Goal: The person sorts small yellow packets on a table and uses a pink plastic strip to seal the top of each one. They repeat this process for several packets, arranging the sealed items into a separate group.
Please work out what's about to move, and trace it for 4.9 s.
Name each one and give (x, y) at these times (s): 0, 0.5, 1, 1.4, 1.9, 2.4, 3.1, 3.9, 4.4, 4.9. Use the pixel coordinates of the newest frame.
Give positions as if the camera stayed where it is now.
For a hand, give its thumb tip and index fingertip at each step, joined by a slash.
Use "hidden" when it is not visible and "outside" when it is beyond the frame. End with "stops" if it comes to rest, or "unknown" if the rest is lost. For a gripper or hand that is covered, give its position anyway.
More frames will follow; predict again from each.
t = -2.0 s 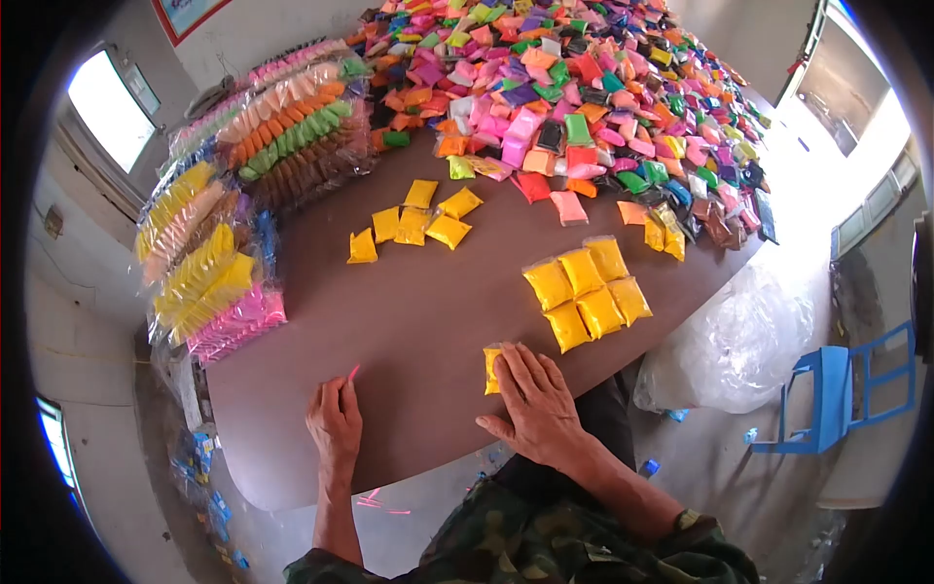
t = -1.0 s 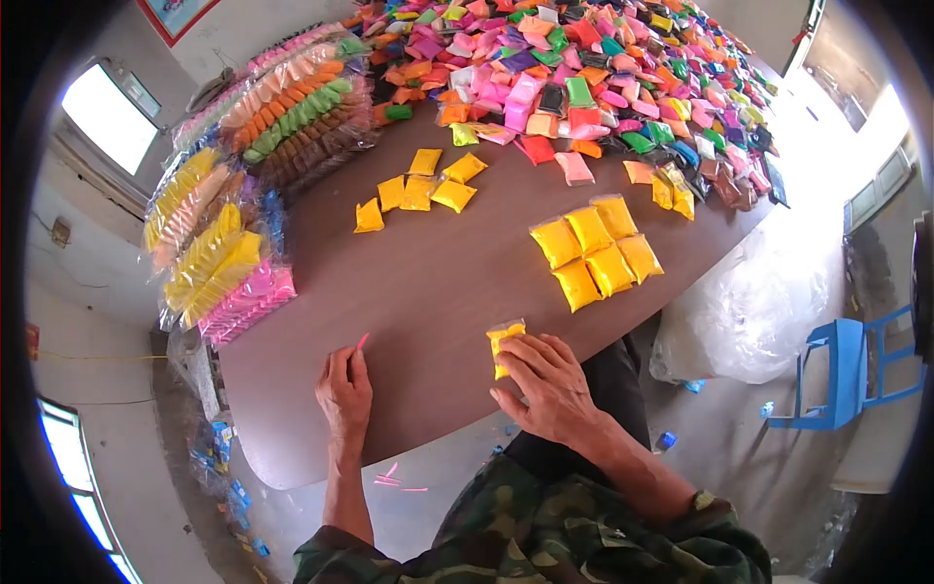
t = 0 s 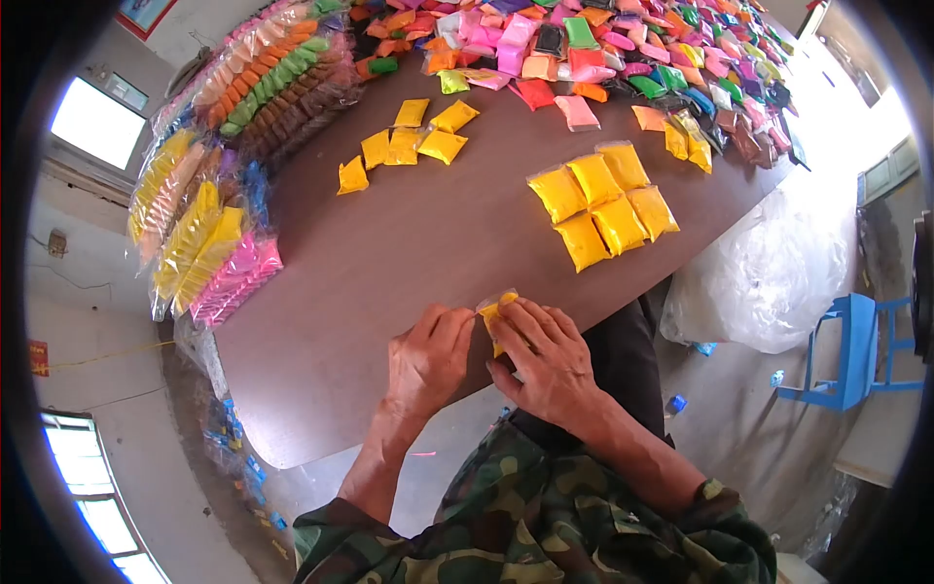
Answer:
left hand: (468, 320)/(470, 314) (457, 320)/(458, 315) (463, 329)/(464, 329) (465, 326)/(464, 316) (466, 326)/(467, 322) (467, 330)/(468, 327) (471, 320)/(465, 327) stops

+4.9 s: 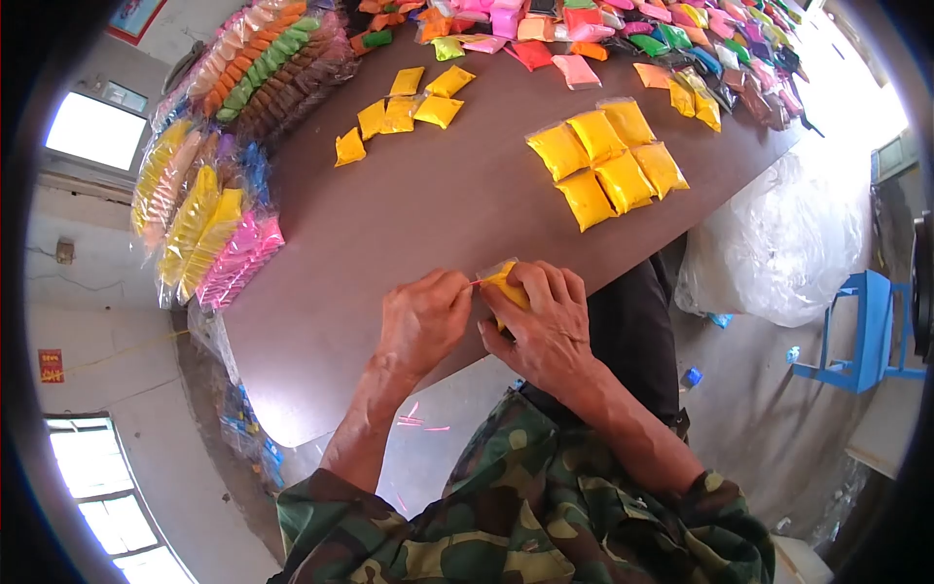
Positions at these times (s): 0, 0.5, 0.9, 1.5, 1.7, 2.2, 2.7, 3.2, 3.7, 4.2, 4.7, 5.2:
small yellow packet: (505, 289) (504, 289) (503, 290) (506, 290) (505, 290) (506, 290) (502, 292) (503, 287) (504, 294) (504, 290) (590, 208) (586, 199)
pink plastic strip: (476, 283) (473, 279) (474, 275) (478, 282) (477, 281) (478, 280) (460, 269) (468, 285) (477, 301) (400, 284) stops
left hand: (465, 287)/(458, 293) (463, 285)/(454, 292) (467, 285)/(453, 294) (471, 293)/(459, 303) (472, 290)/(461, 300) (467, 292)/(460, 302) (452, 283)/(448, 288) (492, 321)/(491, 319) (472, 309)/(469, 310) (397, 291)/(394, 294) stops
right hand: (489, 324)/(487, 290) (489, 325)/(487, 291) (490, 324)/(488, 290) (491, 323)/(490, 290) (490, 322)/(489, 291) (491, 322)/(489, 289) (495, 331)/(495, 292) (519, 329)/(512, 313) (525, 329)/(516, 313) (502, 326)/(510, 293) (625, 210)/(609, 216) (614, 204)/(618, 214)

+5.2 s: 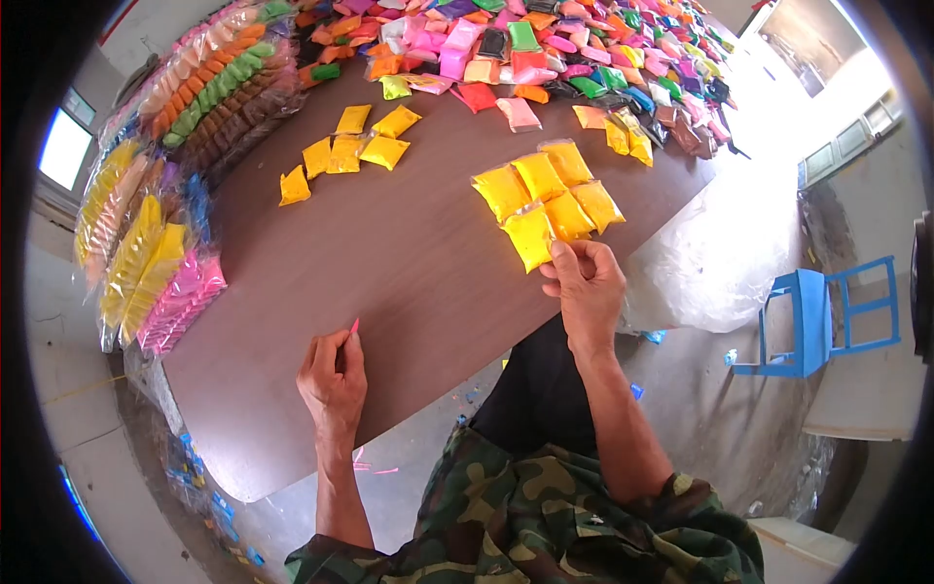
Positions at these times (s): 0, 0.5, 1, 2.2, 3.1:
pink plastic strip: (355, 327) (354, 329) (353, 328) (359, 329) (408, 188)
left hand: (351, 335)/(348, 338) (351, 336)/(346, 337) (350, 335)/(347, 338) (350, 341)/(352, 330) (401, 197)/(407, 184)
right hand: (558, 241)/(560, 250) (562, 255)/(574, 255) (535, 274)/(538, 234) (650, 362)/(657, 343) (684, 387)/(687, 376)

